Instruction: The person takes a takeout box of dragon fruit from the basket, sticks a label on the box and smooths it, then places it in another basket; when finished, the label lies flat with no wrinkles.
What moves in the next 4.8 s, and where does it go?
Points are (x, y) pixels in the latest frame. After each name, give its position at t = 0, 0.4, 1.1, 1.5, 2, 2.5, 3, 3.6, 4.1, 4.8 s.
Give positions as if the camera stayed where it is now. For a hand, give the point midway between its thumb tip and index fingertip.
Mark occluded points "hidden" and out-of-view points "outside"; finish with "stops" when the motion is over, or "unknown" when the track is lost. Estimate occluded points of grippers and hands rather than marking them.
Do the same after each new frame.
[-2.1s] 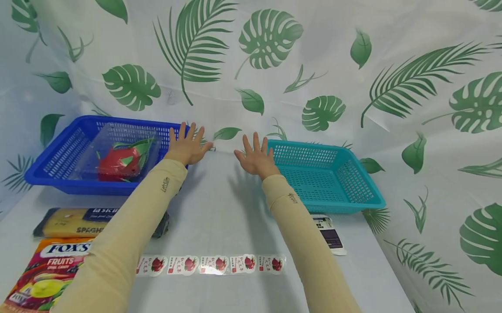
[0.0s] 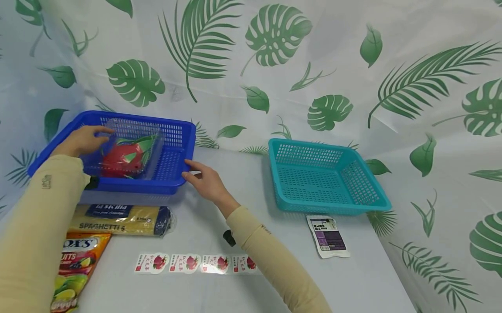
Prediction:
clear plastic box of dragon fruit: (127, 151) (129, 151) (143, 152) (144, 152) (145, 152) (145, 153) (145, 152) (147, 144) (163, 130) (190, 133)
left hand: (121, 134) (121, 136) (134, 141) (135, 144) (135, 144) (138, 143) (138, 143) (138, 130) (153, 113) (181, 116)
right hand: (194, 166) (193, 167) (193, 166) (193, 166) (193, 166) (193, 166) (193, 167) (193, 167) (196, 167) (228, 132)

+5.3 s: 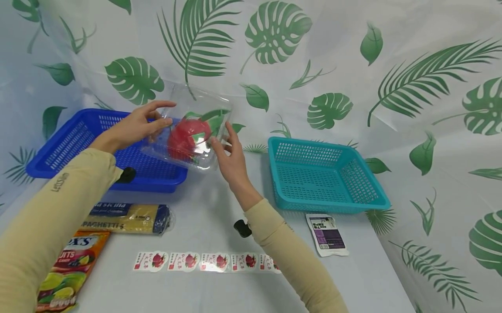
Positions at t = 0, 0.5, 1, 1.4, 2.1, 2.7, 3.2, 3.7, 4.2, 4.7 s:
clear plastic box of dragon fruit: (191, 130) (197, 135) (212, 141) (221, 150) (228, 170) (232, 178) stops
left hand: (183, 114) (190, 119) (205, 127) (216, 140) (226, 161) (228, 167) (227, 165) (224, 174) (223, 177) (222, 172)
right hand: (228, 129) (232, 132) (244, 138) (253, 147) (260, 163) (261, 169) (263, 170) (265, 177) stops

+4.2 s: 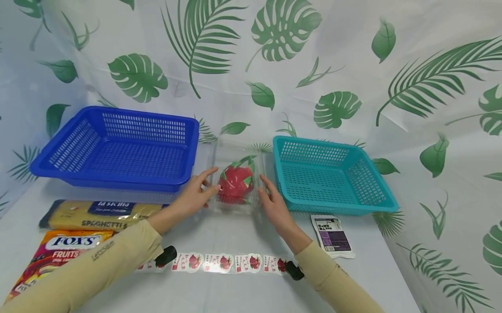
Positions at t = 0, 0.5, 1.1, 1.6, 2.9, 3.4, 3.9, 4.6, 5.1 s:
left hand: (227, 177) (226, 172) (222, 175) (222, 219) (267, 268) stops
right hand: (268, 181) (267, 177) (270, 179) (287, 225) (291, 265) stops

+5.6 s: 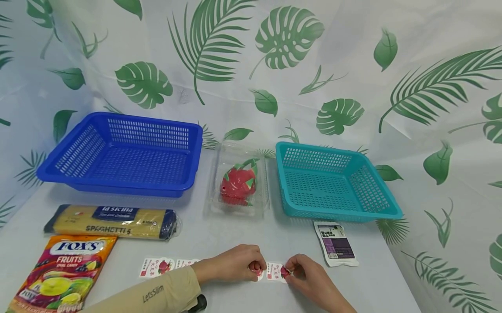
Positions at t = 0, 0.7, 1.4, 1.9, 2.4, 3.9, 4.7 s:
dragon fruit label sticker: (278, 272) (279, 273) (279, 276) (284, 263) (281, 255) (263, 194) (251, 175)
left hand: (269, 274) (269, 273) (269, 272) (270, 269) (276, 252) (269, 195) (258, 173)
right hand: (294, 271) (296, 268) (297, 272) (298, 255) (292, 241) (282, 195) (263, 172)

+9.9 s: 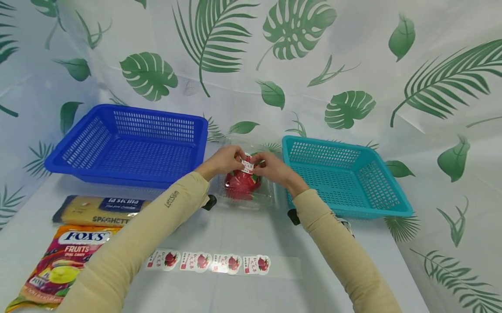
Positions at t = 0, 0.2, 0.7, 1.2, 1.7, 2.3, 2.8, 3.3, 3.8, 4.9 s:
left hand: (253, 163) (254, 163) (253, 164) (253, 164) (253, 162) (254, 164) (254, 162) (242, 164) stops
right hand: (259, 166) (259, 163) (260, 163) (260, 165) (258, 165) (258, 165) (263, 162) (271, 170) (273, 176) (275, 175)

